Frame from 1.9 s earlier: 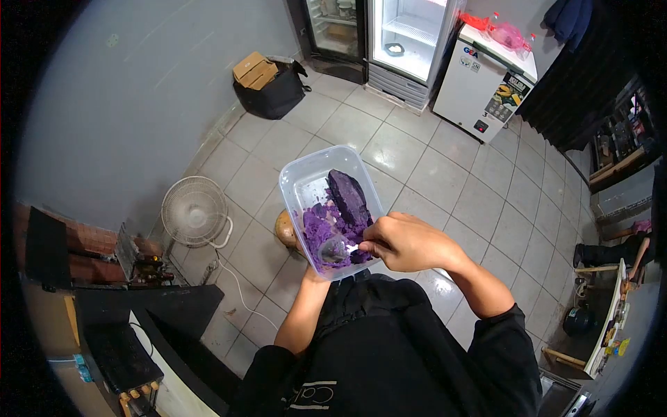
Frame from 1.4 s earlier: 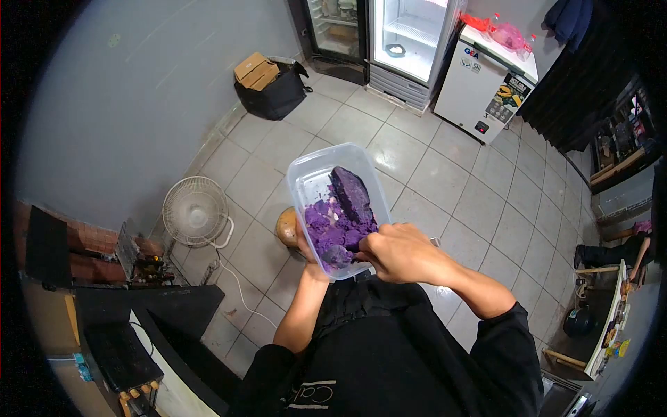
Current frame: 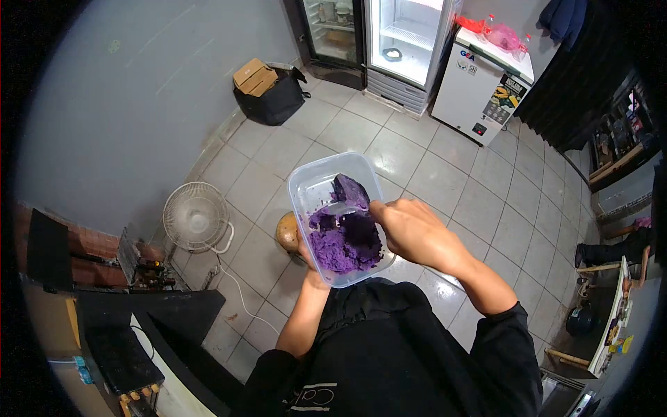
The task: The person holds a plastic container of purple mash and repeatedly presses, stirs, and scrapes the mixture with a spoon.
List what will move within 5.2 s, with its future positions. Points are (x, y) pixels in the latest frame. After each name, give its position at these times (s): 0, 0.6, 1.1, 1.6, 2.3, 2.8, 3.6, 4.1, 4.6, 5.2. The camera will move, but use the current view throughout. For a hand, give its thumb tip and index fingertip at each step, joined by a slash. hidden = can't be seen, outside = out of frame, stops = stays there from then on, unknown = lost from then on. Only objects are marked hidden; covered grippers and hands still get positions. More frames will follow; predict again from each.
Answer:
metal spoon: (352, 208) (345, 237) (350, 239) (337, 232) (340, 229) (342, 227) (343, 235) (343, 251) (360, 242) (386, 216)
left hand: (302, 223)/(332, 207) (306, 232)/(330, 213) (320, 230)/(334, 217) (312, 234)/(329, 216) (332, 246)/(348, 232) (341, 238)/(354, 217) unknown
right hand: (388, 225)/(383, 216) (363, 254)/(364, 249) (384, 248)/(380, 240) (365, 254)/(361, 242) (345, 258)/(350, 251) (366, 248)/(371, 240) (376, 253)/(377, 244) (372, 267)/(374, 261) (385, 252)/(389, 249) (415, 236)/(414, 224)

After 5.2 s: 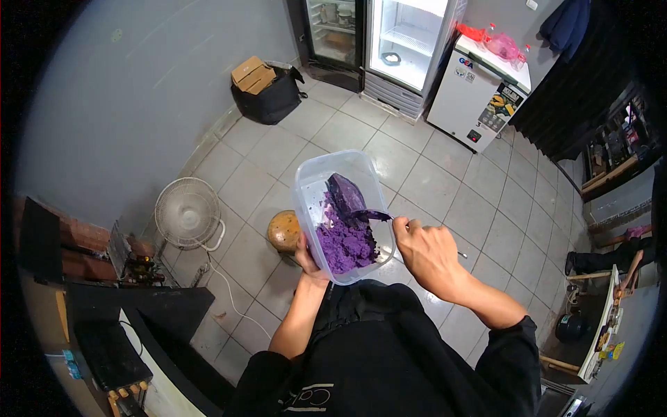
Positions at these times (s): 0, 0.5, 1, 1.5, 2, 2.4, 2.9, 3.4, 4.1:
clear plastic container of purple mash: (344, 216) (347, 221) (349, 221) (345, 222) (345, 224) (357, 229) (360, 235) (334, 245) (329, 268)
metal spoon: (384, 217) (377, 234) (382, 233) (345, 213) (351, 202) (364, 205) (368, 206) (351, 231) (324, 277)
left hand: (294, 231)/(323, 208) (301, 237)/(330, 214) (304, 234)/(335, 212) (305, 233)/(338, 214) (306, 234)/(335, 211) (309, 235)/(346, 218) (315, 242)/(350, 225) (287, 250)/(325, 234) (281, 261)/(322, 247)
right hand: (411, 237)/(411, 225) (398, 248)/(397, 236) (399, 241)/(399, 238) (375, 234)/(371, 221) (380, 233)/(374, 217) (391, 232)/(387, 220) (395, 226)/(390, 213) (373, 252)/(378, 248) (343, 300)/(341, 292)

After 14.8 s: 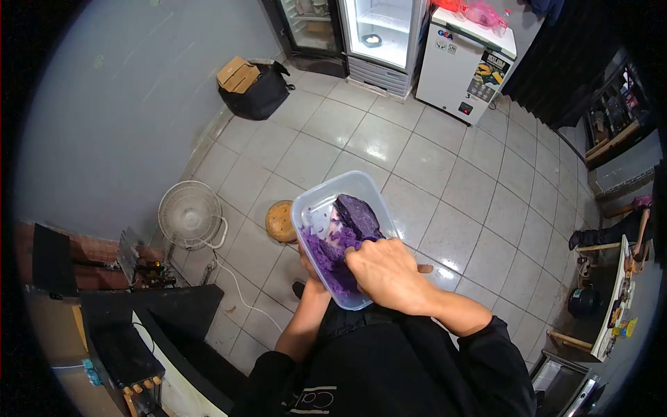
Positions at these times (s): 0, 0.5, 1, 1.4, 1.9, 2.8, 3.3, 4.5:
metal spoon: (344, 262) (331, 273) (322, 263) (311, 266) (384, 317) (343, 278) (352, 266) (331, 277)
right hand: (360, 271)/(365, 267) (361, 290)/(363, 284) (335, 283)/(339, 276) (326, 283)/(330, 278) (326, 306)/(331, 301) (366, 286)/(365, 275) (377, 282)/(376, 275) (344, 285)/(344, 279)

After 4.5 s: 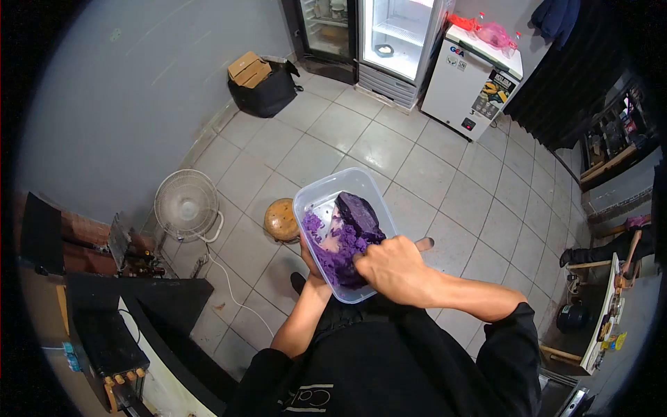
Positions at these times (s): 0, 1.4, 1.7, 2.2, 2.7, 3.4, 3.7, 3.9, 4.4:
clear plastic container of purple mash: hidden (338, 238) (338, 240) (335, 239) (339, 240) (337, 234) (348, 231) (352, 230) (356, 233)
metal spoon: (356, 263) (341, 262) (350, 270) (336, 243) (334, 229) (364, 230) (381, 219) (383, 222) (387, 248)
right hand: (370, 271)/(370, 265) (364, 268)/(361, 262) (373, 275)/(372, 267) (355, 250)/(355, 244) (355, 237)/(354, 226) (400, 246)/(398, 237) (418, 238)/(415, 228) (418, 237)/(416, 226) (408, 252)/(411, 241)

